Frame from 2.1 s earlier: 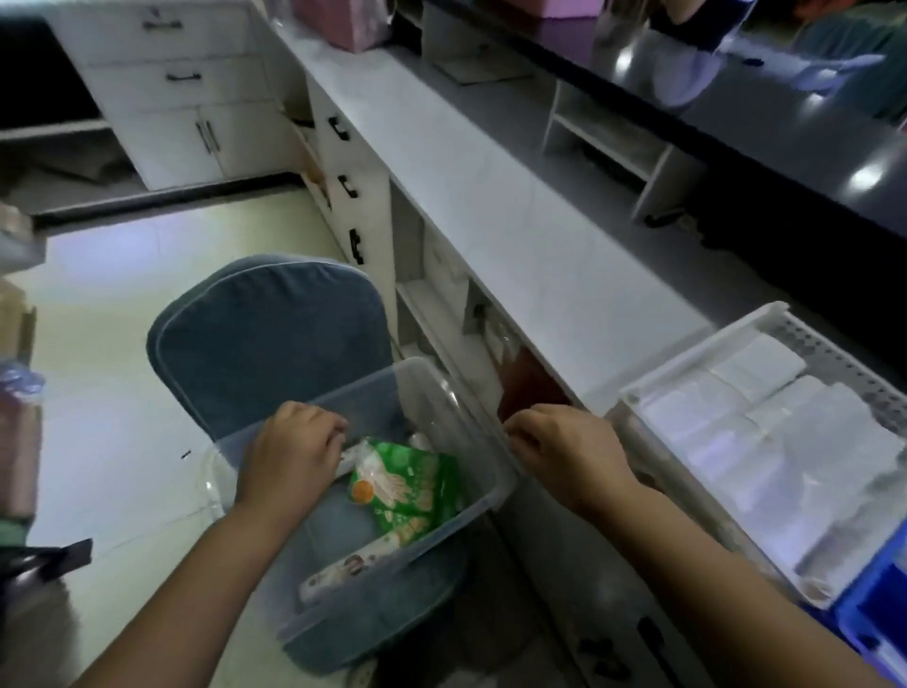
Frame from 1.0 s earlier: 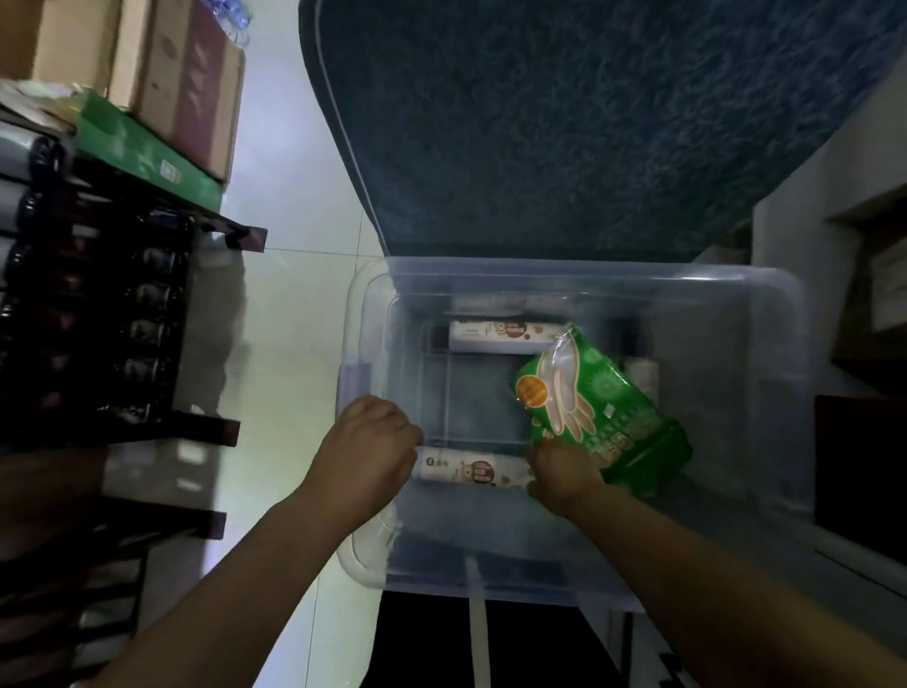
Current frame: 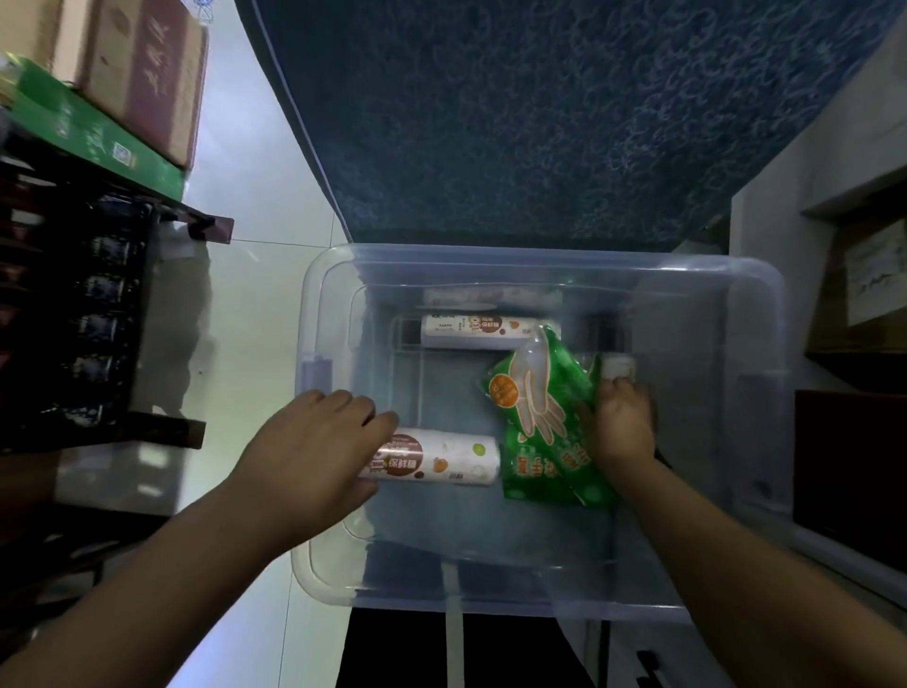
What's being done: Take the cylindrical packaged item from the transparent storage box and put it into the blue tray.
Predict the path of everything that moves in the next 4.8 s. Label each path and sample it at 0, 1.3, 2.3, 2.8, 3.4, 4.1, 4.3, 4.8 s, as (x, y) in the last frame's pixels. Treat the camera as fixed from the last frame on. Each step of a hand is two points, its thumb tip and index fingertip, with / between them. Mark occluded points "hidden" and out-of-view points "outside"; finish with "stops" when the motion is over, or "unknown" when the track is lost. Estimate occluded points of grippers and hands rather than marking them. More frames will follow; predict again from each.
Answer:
white labeled packaged roll: (422, 457) (423, 419) hidden hidden hidden hidden hidden hidden
white labeled packaged roll: (485, 332) (569, 367) hidden hidden hidden hidden hidden hidden
green disposable glove pack: (550, 423) (503, 445) stops
left hand: (371, 506)/(383, 441) (390, 479)/(378, 404) unknown
right hand: (588, 407)/(604, 400) (596, 411)/(627, 376) unknown

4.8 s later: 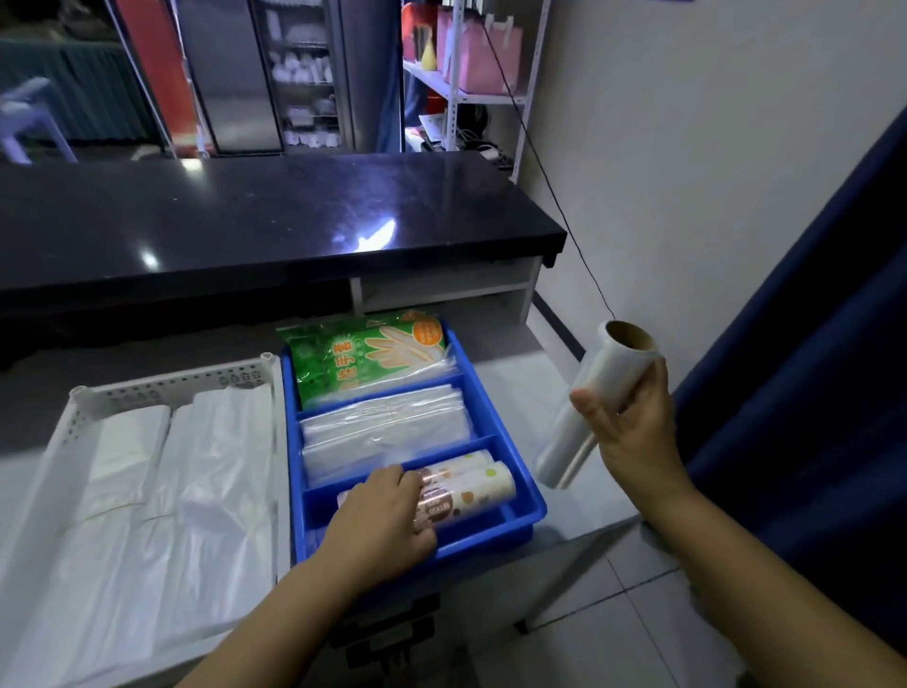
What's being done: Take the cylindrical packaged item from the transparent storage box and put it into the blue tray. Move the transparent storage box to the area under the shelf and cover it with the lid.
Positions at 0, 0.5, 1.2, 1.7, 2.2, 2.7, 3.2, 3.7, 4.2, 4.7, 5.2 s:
white labeled packaged roll: (446, 498) (450, 517) (399, 566) (399, 566) (399, 566) hidden hidden hidden hidden hidden hidden
plain cling film roll: (595, 404) (575, 409) (435, 493) (429, 491) (431, 498) stops
left hand: (436, 522)/(423, 486) (439, 541)/(424, 503) (266, 497)/(281, 502) (238, 589)/(246, 587) outside unknown
right hand: (571, 398)/(614, 339) (551, 400)/(597, 343) (383, 528)/(346, 471) (344, 534)/(329, 497) outside unknown

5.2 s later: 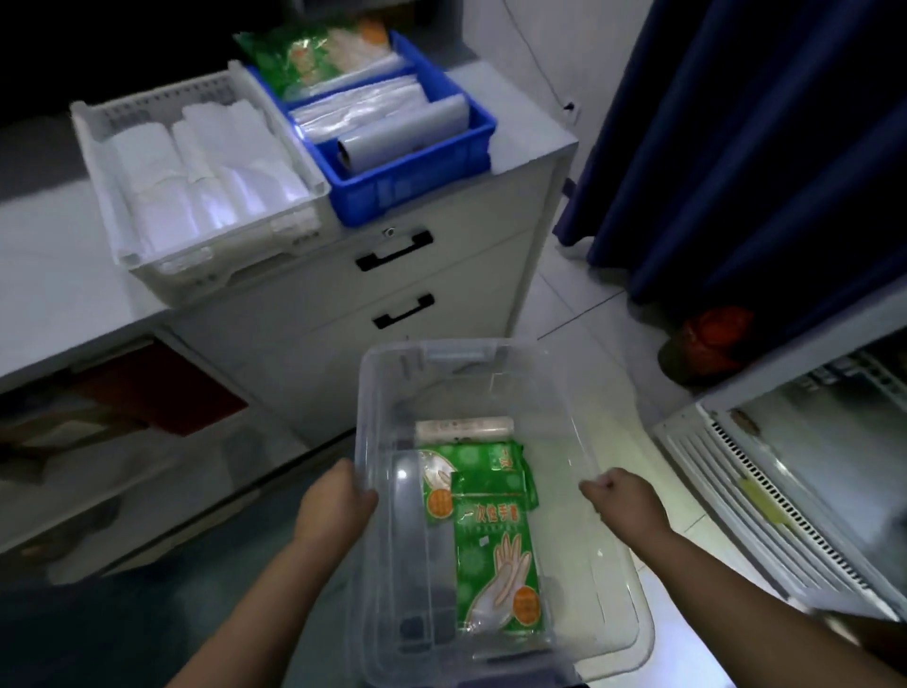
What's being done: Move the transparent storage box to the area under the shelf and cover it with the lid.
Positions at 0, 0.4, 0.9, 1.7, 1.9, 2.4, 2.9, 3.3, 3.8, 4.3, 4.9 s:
transparent storage box: (489, 518) (640, 446) (692, 295) (644, 129) (620, 100) (545, 48) (487, 4) outside outside outside outside
green disposable glove pack: (497, 565) (710, 468) (731, 273) (675, 88) (660, 56) (580, 6) outside outside outside outside outside
left hand: (370, 487)/(355, 488) (569, 374)/(561, 369) (629, 207)/(617, 204) (592, 58)/(580, 58) (578, 40)/(567, 41) (507, 2)/(501, 1) outside outside outside outside outside
right hand: (582, 483)/(593, 500) (787, 413)/(813, 432) (829, 256)/(844, 270) (729, 68)/(735, 75) (696, 37)/(703, 42) outside outside outside outside outside outside

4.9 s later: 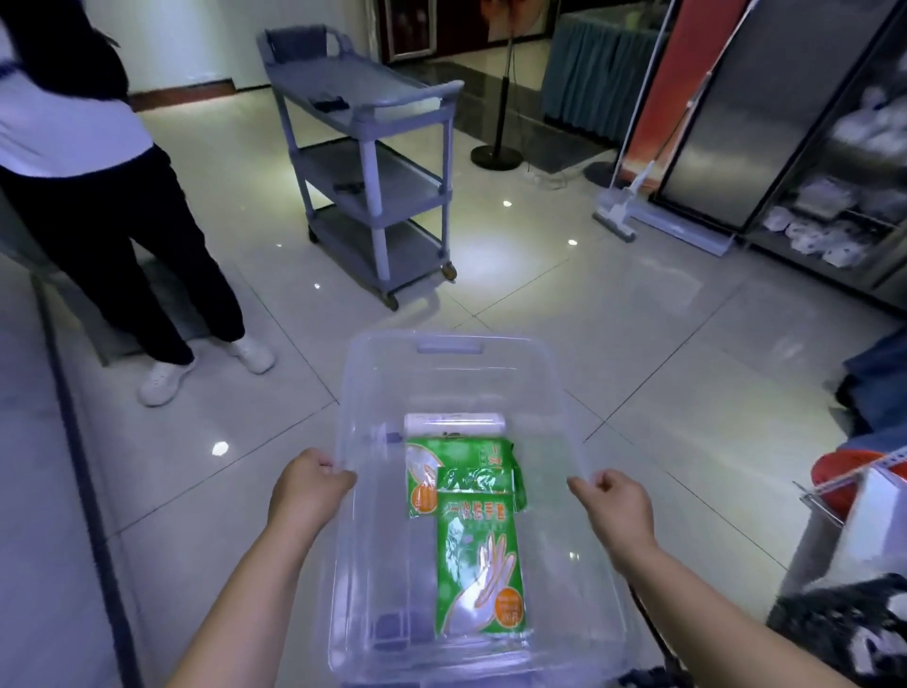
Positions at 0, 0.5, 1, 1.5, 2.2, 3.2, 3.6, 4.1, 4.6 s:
transparent storage box: (468, 511) (490, 366) (628, 326) (721, 315) (740, 374) (721, 436) stops
transparent box lid: hidden hidden outside outside outside outside outside (896, 599) (894, 507)
green disposable glove pack: (479, 563) (492, 420) (612, 377) (692, 373) (709, 425) (703, 481) stops
left hand: (348, 477)/(342, 475) (425, 296)/(419, 287) (585, 254)/(580, 250) (690, 250)/(690, 241) (720, 324)/(718, 319) (698, 401)/(692, 393) (784, 400)/(790, 401) (801, 418)/(813, 421) (805, 407)/(810, 412)
right hand: (571, 481)/(596, 500) (579, 354)/(589, 366) (716, 319)/(719, 326) (804, 320)/(809, 322) (812, 390)/(819, 390) (787, 464)/(792, 471) (853, 478)/(859, 479) outside (852, 439)/(859, 446)

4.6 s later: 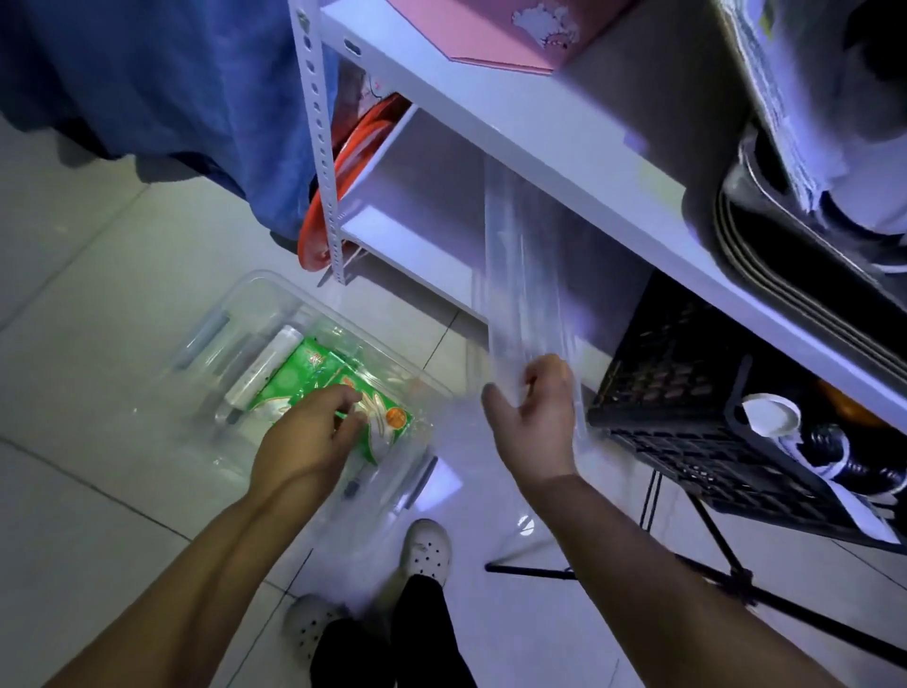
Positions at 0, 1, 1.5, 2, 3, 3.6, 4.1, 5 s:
transparent storage box: (305, 411) (305, 411) (305, 411) (325, 395) (328, 396) (328, 396) (333, 394) (414, 393)
transparent box lid: (527, 298) (293, 408) (303, 400) (333, 383) (346, 382) (365, 393) (366, 394) (414, 396)
green disposable glove pack: (366, 411) (366, 411) (366, 411) (380, 391) (388, 382) (388, 382) (391, 387) (447, 393)
left hand: (357, 412)/(362, 397) (232, 480)/(224, 500) (237, 488)/(225, 499) (305, 477)/(236, 460) (361, 459)/(353, 417) (233, 381)/(207, 373) (218, 371)/(203, 364) (226, 317)/(207, 338)
right hand: (491, 387)/(520, 389) (431, 435)/(447, 422) (389, 471)/(414, 465) (427, 425)/(445, 425) (463, 410)/(466, 421) (331, 392)/(331, 377) (458, 400)/(471, 392) (572, 424)/(579, 447)

